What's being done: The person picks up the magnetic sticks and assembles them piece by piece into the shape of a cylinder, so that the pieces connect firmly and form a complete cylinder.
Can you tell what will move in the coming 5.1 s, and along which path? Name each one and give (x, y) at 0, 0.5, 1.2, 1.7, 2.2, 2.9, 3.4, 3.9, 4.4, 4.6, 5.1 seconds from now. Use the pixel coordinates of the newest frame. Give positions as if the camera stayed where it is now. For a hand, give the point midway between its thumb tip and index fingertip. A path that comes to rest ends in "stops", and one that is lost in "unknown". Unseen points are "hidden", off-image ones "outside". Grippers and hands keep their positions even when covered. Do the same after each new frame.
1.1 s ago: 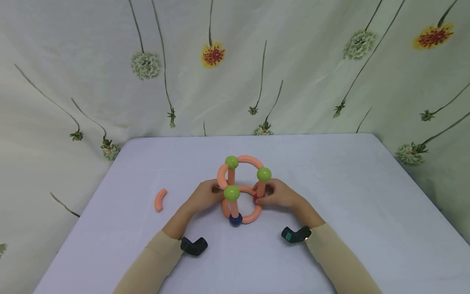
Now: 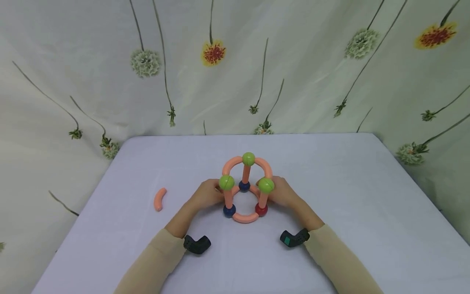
magnetic stick-and-ball cylinder frame: (246, 189) (252, 188) (256, 185) stops
curved salmon-pink magnetic stick: (159, 198) (159, 198) (159, 198) (159, 198) (158, 200) (173, 186) (213, 186) (234, 187) (237, 184) stops
left hand: (223, 193) (236, 185) (209, 180) (161, 183) (152, 196) (170, 182) (208, 179) (229, 181) (232, 179) stops
right hand: (246, 189) (248, 183) (252, 184) stops

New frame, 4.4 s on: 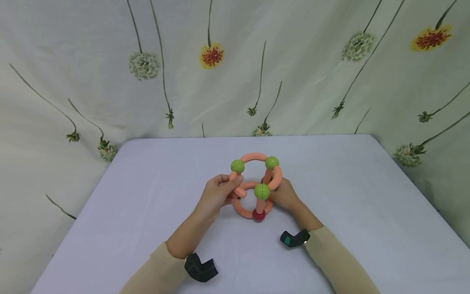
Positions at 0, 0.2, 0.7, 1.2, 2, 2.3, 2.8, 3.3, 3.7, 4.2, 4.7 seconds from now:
left hand: (231, 181) (231, 182) (232, 181) (233, 180) (233, 176) (233, 177) (232, 175) (232, 174) (218, 170) (234, 189) (234, 188)

